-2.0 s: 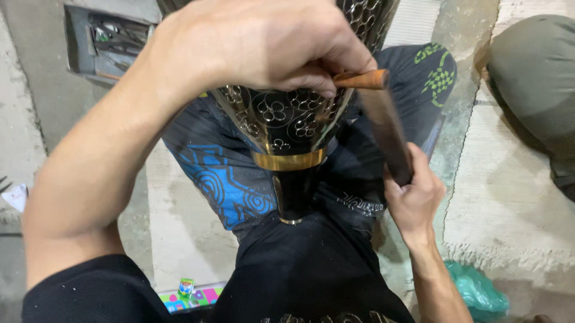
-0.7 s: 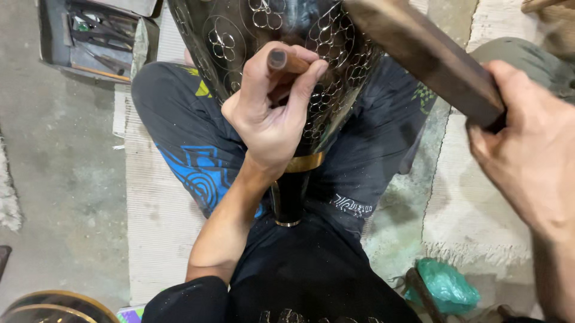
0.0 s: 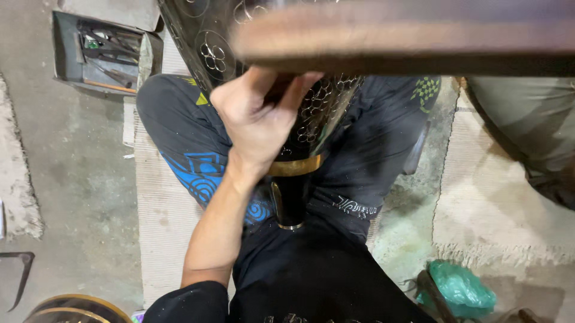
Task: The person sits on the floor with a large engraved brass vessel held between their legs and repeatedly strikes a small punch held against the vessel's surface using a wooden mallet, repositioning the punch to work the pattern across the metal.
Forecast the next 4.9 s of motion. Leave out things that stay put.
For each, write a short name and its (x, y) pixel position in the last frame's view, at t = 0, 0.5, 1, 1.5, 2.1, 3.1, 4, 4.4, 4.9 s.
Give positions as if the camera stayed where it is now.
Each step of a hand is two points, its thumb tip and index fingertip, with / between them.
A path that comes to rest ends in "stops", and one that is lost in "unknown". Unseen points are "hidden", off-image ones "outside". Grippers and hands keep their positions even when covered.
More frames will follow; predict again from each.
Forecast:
small orange-handled metal punch: (311, 62) (355, 52) (372, 83) (374, 69) (375, 85) (329, 49) (316, 55) (343, 48) (380, 74)
flat dark wooden mallet: (422, 38) (516, 79) (479, 131) (434, 141) (445, 139) (511, 43) (436, 44) (440, 53) (430, 123)
left hand: (311, 67)/(301, 53) (348, 80)/(362, 38) (348, 105)/(355, 79) (354, 90)/(380, 61) (345, 101)/(394, 78) (321, 66)/(327, 29) (323, 65)/(315, 38) (335, 65)/(347, 30) (365, 84)/(394, 62)
right hand: (480, 95)/(486, 64) (479, 123)/(498, 98) (417, 165)/(439, 151) (395, 172)/(411, 162) (418, 156)/(430, 158) (485, 103)/(488, 62) (476, 85)/(486, 48) (482, 102)/(494, 74) (446, 160)/(459, 143)

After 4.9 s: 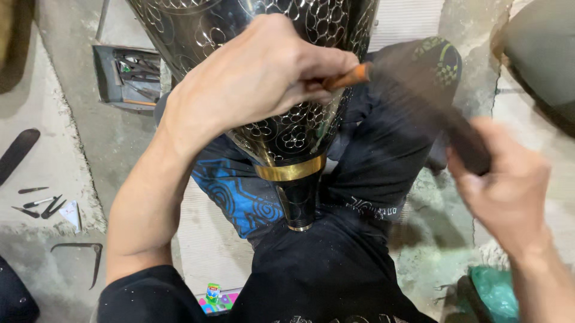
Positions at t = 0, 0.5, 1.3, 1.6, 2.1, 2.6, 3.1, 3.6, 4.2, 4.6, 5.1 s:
small orange-handled metal punch: (345, 78) (348, 85) (298, 75) (274, 77) (313, 62) (344, 82) (306, 107) (338, 102) (320, 105) (340, 104) (357, 120)
flat dark wooden mallet: (436, 117) (415, 123) (428, 67) (423, 63) (539, 57) (518, 97) (422, 107) (406, 114) (418, 110) (504, 128) (405, 142)
left hand: (332, 89)/(358, 64) (327, 104)/(358, 77) (303, 89)/(294, 60) (285, 80)/(273, 56) (310, 82)/(312, 51) (329, 99)/(348, 74) (307, 117)/(305, 97) (333, 120)/(344, 95) (325, 112)/(325, 94) (332, 123)/(345, 99) (348, 134)/(367, 114)
right hand: (457, 157)/(471, 138) (418, 163)/(434, 140) (513, 105)/(508, 71) (502, 97)/(496, 52) (474, 116)/(484, 113) (459, 149)/(483, 131) (401, 164)/(419, 151) (433, 163)/(445, 138) (485, 153)/(492, 129) (464, 155)/(478, 142) (424, 180)/(435, 165)

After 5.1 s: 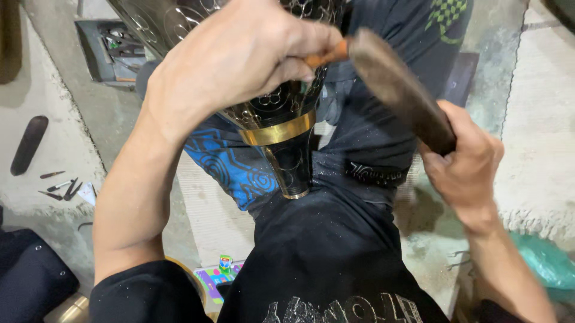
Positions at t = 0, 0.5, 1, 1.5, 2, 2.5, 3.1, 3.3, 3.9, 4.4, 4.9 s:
small orange-handled metal punch: (326, 55) (314, 38) (294, 35) (243, 76) (208, 28) (286, 41) (259, 49) (255, 49) (246, 49) (261, 48) (248, 49)
flat dark wooden mallet: (402, 90) (460, 82) (466, 37) (356, 27) (423, 10) (460, 36) (410, 39) (403, 35) outside (422, 35) (403, 41)
left hand: (319, 74)/(337, 45) (303, 64)/(326, 29) (278, 59)/(287, 27) (262, 70)/(243, 69) (245, 45)/(211, 17) (276, 64)/(288, 34) (260, 60)/(255, 18) (259, 62)/(233, 23) (257, 59)/(232, 37) (270, 55)/(253, 14) (256, 70)/(241, 35)
right hand: (424, 132)/(435, 113) (410, 133)/(430, 125) (461, 98)/(482, 60) (492, 67)/outside (480, 76)/(491, 29) (438, 101)/(463, 78) (481, 76)/(497, 32) (505, 66)/(497, 8) (494, 15)/outside (502, 66)/(503, 25) (482, 86)/(465, 51)

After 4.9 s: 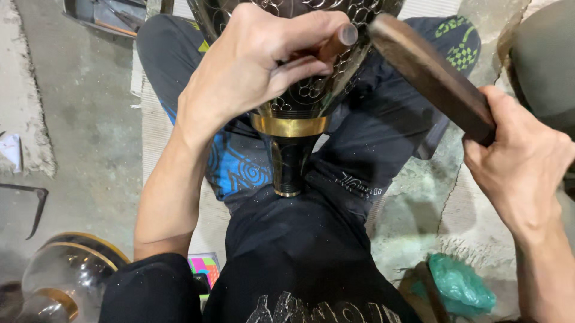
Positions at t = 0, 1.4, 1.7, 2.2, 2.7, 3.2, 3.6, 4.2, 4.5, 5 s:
small orange-handled metal punch: (334, 46) (297, 55) (319, 55) (362, 55) (365, 82) (316, 56) (313, 62) (288, 73) (277, 78) (259, 86)
flat dark wooden mallet: (433, 79) (439, 36) (436, 72) (520, 99) (430, 126) (431, 86) (444, 81) (372, 52) (378, 90) (425, 26)
left hand: (327, 67)/(340, 31) (312, 59)/(290, 40) (314, 68)/(308, 34) (353, 71)/(374, 45) (336, 95)/(374, 75) (309, 76)/(317, 49) (310, 76)/(313, 49) (286, 82)/(267, 78) (279, 103)/(266, 84) (286, 79)/(259, 72)
right hand: (485, 133)/(484, 102) (488, 65)/(500, 12) (497, 92)/(511, 47) (482, 145)/(515, 119) (433, 172)/(450, 149) (456, 140)/(471, 110) (496, 136)/(503, 92) (488, 30)/outside (491, 61)/outside (483, 55)/outside

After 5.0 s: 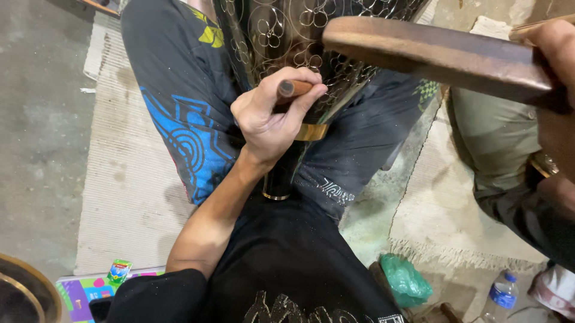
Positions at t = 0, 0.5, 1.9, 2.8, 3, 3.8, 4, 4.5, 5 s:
small orange-handled metal punch: (296, 88) hidden (369, 107) (319, 76) (321, 79) hidden hidden hidden hidden
flat dark wooden mallet: (445, 59) (408, 100) (412, 148) (425, 97) (426, 99) (365, 87) (358, 100) (362, 102) (386, 102)
left hand: (322, 85)/(302, 75) (309, 99)/(307, 92) (360, 120)/(382, 106) (314, 87)/(326, 60) (320, 89)/(329, 56) (292, 98)/(285, 102) (297, 105)/(284, 95) (297, 107)/(297, 105) (298, 103)/(295, 96)
right hand: (486, 89)/(500, 41) (483, 106)/(500, 61) (410, 167)/(426, 156) (450, 139)/(465, 116) (473, 133)/(484, 108) (464, 87)/(470, 52) (465, 88)/(473, 50) (471, 97)/(480, 58) (474, 118)/(491, 77)

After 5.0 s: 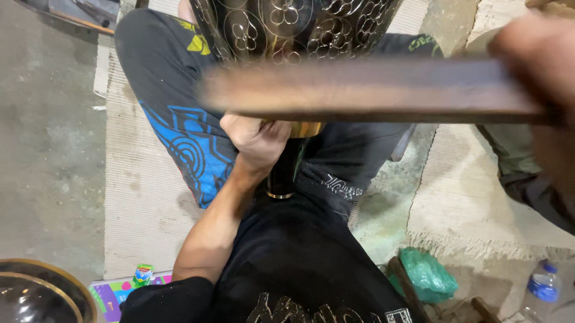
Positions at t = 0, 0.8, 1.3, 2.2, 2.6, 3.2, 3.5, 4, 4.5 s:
small orange-handled metal punch: hidden hidden (343, 110) (358, 120) (353, 125) (354, 115) (348, 109) (283, 106) hidden
flat dark wooden mallet: (377, 90) (405, 115) (445, 134) (356, 143) (372, 148) (362, 157) (429, 147) (376, 112) (344, 121)
left hand: (290, 98)/(286, 92) (308, 103)/(317, 78) (337, 115)/(357, 105) (339, 129)/(367, 116) (337, 130)/(363, 123) (342, 124)/(366, 115) (332, 120)/(351, 105) (303, 101)/(287, 89) (283, 112)/(281, 110)
right hand: (475, 99)/(491, 51) (485, 136)/(483, 105) (418, 165)/(441, 153) (354, 173)/(369, 156) (355, 185)/(374, 170) (375, 181)/(391, 170) (402, 175)/(424, 162) (408, 153)/(418, 121) (447, 145)/(450, 113)

